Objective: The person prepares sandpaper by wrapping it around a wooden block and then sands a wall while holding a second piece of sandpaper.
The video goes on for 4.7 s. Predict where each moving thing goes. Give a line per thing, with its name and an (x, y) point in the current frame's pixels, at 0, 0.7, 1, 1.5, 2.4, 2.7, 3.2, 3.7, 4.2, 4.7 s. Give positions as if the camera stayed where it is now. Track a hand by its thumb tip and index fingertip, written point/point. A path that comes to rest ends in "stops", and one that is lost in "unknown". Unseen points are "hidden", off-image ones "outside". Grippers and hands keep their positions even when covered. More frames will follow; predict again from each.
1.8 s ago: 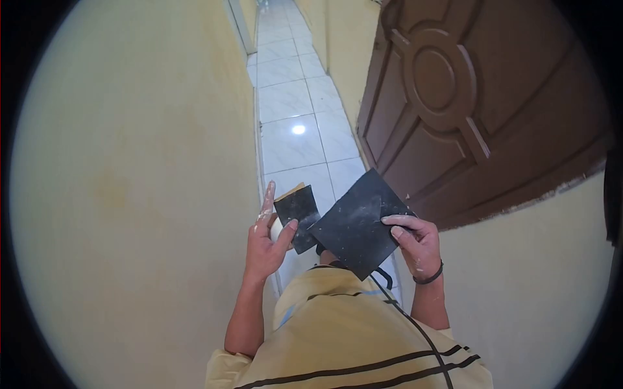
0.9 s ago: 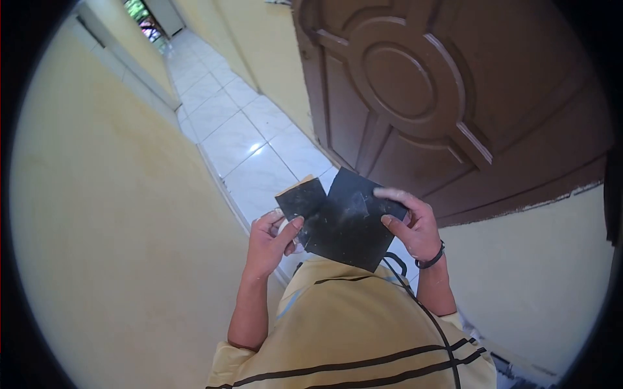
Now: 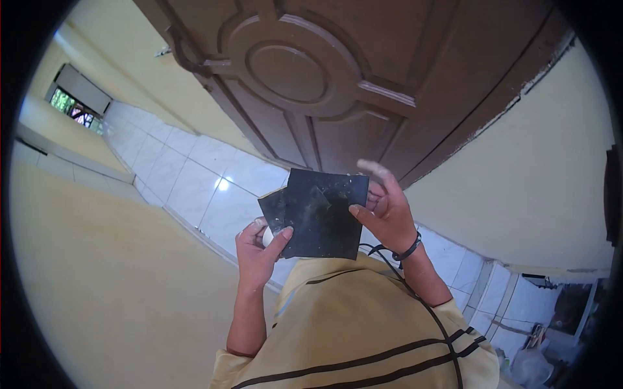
large black sandpaper sheet: (325, 214) (332, 227) (332, 226) (338, 245) (393, 240) (399, 220) (419, 220) (407, 231) (412, 226) (414, 220)
small folded sandpaper block: (274, 211) (281, 214) (282, 211) (294, 217) (471, 247) (524, 230) (526, 218) (530, 208) (565, 205) (558, 188)
left hand: (289, 230)/(284, 220) (294, 239)/(288, 229) (296, 237)/(289, 231) (298, 245)/(297, 240) (385, 243)/(381, 235) (392, 223)/(386, 215) (417, 223)/(409, 220) (402, 234)/(397, 230) (408, 230)/(404, 226) (411, 223)/(404, 219)
right hand: (355, 209)/(359, 167) (362, 211)/(364, 207) (399, 215)/(396, 216) (352, 256)/(352, 240) (466, 259)/(470, 233) (529, 232)/(553, 212) (530, 217)/(528, 199) (530, 208)/(532, 200) (554, 205)/(569, 203) (548, 187)/(564, 184)

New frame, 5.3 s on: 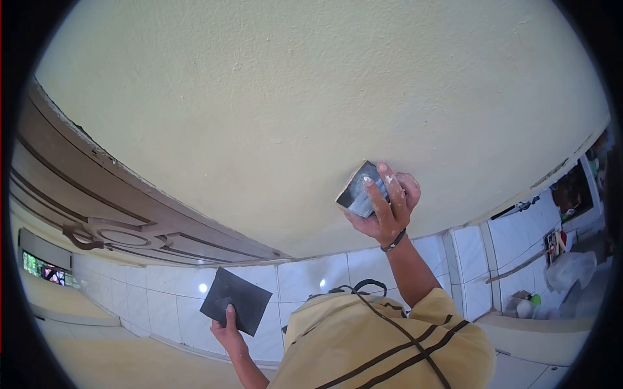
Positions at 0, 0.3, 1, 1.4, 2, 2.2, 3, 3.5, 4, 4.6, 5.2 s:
large black sandpaper sheet: (236, 301) (236, 300) (238, 302) (237, 304) (236, 304) (237, 304) (237, 305) (235, 308) (238, 308) (245, 302) (226, 321)
small folded sandpaper block: (362, 191) (365, 189) (362, 190) (363, 187) (363, 187) (361, 185) (360, 186) (363, 188) (362, 188) (349, 207) (230, 201)
left hand: (228, 306)/(229, 304) (228, 304)/(229, 302) (231, 307)/(231, 303) (229, 309)/(229, 306) (229, 308)/(229, 305) (229, 309)/(229, 305) (230, 311)/(230, 307) (229, 313)/(228, 309) (231, 314)/(230, 310) (240, 308)/(240, 305) (221, 327)/(223, 325)
right hand: (343, 201)/(365, 181) (345, 204)/(366, 180) (346, 202)/(366, 174) (344, 198)/(363, 170) (343, 198)/(363, 168) (342, 198)/(361, 165) (341, 201)/(360, 168) (342, 201)/(362, 169) (341, 201)/(361, 167) (329, 222)/(347, 186) (228, 213)/(222, 182)

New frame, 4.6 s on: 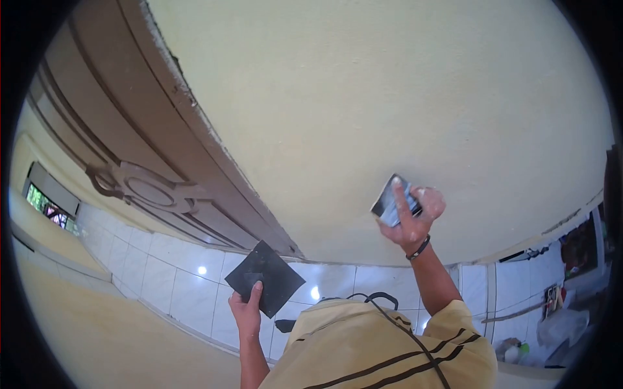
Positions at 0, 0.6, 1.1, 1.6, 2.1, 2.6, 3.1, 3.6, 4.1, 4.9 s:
large black sandpaper sheet: (265, 279) (238, 295) (231, 292) (234, 297) (229, 299) (230, 300) (228, 302) (227, 303) (230, 302) (254, 306)
small folded sandpaper block: (394, 201) (293, 172) (292, 171) (293, 170) (293, 170) (293, 171) (293, 170) (293, 170) (292, 170) (367, 255)
left hand: (259, 284)/(258, 281) (232, 300)/(233, 299) (226, 296)/(227, 295) (227, 301)/(228, 300) (223, 302)/(225, 301) (223, 304)/(224, 302) (221, 306)/(223, 304) (220, 307)/(222, 304) (223, 306)/(225, 304) (247, 311)/(246, 308)
right hand: (373, 212)/(397, 183) (286, 184)/(292, 153) (283, 183)/(291, 152) stops

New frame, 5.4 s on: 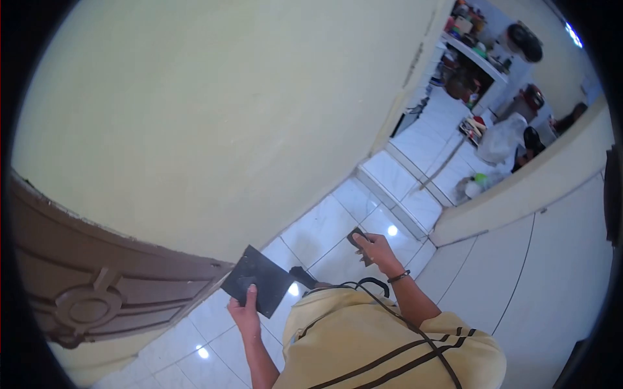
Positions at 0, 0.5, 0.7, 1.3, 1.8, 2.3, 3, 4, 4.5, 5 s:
large black sandpaper sheet: (257, 281) (274, 280) (291, 258) (360, 189) (333, 203) (328, 208) (308, 222) (310, 222) (313, 214) (316, 212)
small folded sandpaper block: (360, 243) (371, 246) (387, 232) (426, 185) (396, 160) (396, 151) hidden hidden hidden hidden
left hand: (251, 287)/(251, 284) (269, 283)/(268, 281) (285, 261)/(283, 259) (359, 190)/(354, 192) (331, 203)/(328, 208) (326, 211)/(323, 211) (309, 224)/(308, 228) (318, 224)/(321, 225) (319, 215)/(323, 218) (322, 214)/(325, 215)
right hand: (355, 235)/(354, 244) (369, 239)/(367, 249) (386, 225)/(382, 236) (425, 175)/(420, 183) (390, 153)/(388, 160) (392, 148)/(391, 154) (364, 174)/(370, 176) (337, 153)/(343, 154) (339, 149)/(345, 150) (341, 149)/(347, 150)

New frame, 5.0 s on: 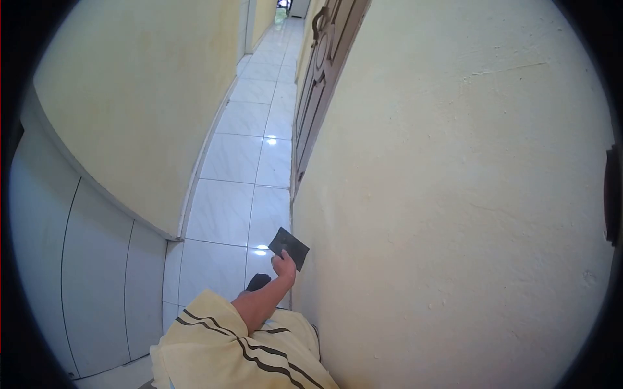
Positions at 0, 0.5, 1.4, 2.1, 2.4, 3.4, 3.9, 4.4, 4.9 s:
large black sandpaper sheet: (289, 248) (288, 249) (289, 249) (287, 248) (285, 248) (292, 337) outside hidden hidden
small folded sandpaper block: hidden hidden hidden hidden hidden hidden (157, 338) (165, 381) outside
left hand: (282, 249)/(281, 256) (282, 251)/(279, 256) (282, 251)/(279, 257) (281, 247)/(277, 252) (279, 245)/(278, 247) (299, 331)/(297, 329) outside unknown
right hand: (341, 328)/(336, 336) (342, 333)/(337, 340) (343, 339)/(338, 346) (331, 362)/(326, 367) (290, 380)/(288, 385) (154, 291)/(151, 285) (165, 346)/(160, 331) (196, 377)/(199, 364) outside

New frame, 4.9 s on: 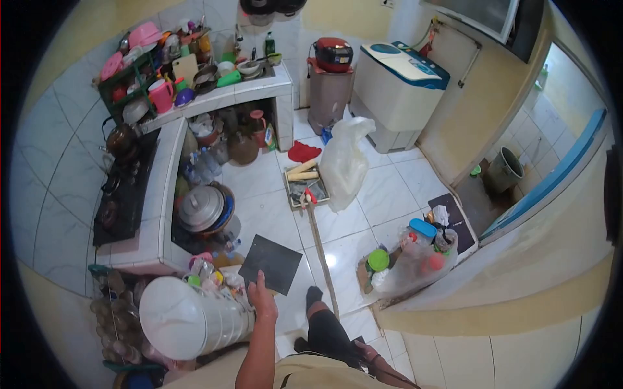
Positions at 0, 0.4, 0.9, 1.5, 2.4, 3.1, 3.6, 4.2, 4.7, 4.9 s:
large black sandpaper sheet: (270, 265) (261, 208) (270, 181) (333, 114) (457, 123) (496, 141) (531, 159) (529, 168) (533, 173) (533, 172)
small folded sandpaper block: (380, 332) (371, 310) (378, 271) (367, 263) (469, 219) (478, 190) (561, 183) (568, 193) (563, 150) (560, 117)
left hand: (256, 272)/(265, 275) (250, 208)/(251, 214) (259, 177)/(259, 183) (328, 105)/(326, 111) (453, 114)/(453, 120) (495, 135)/(494, 139) (530, 152)/(528, 156) (528, 160)/(527, 165) (534, 167)/(532, 172) (534, 166)/(532, 171)
right hand: (354, 341)/(348, 345) (368, 301)/(362, 307) (384, 257)/(376, 272) (382, 257)/(362, 266) (476, 223)/(472, 220) (483, 195)/(480, 197) (559, 183)/(576, 191) (565, 195)/(583, 198) (565, 140)/(577, 167) (562, 106)/(578, 126)

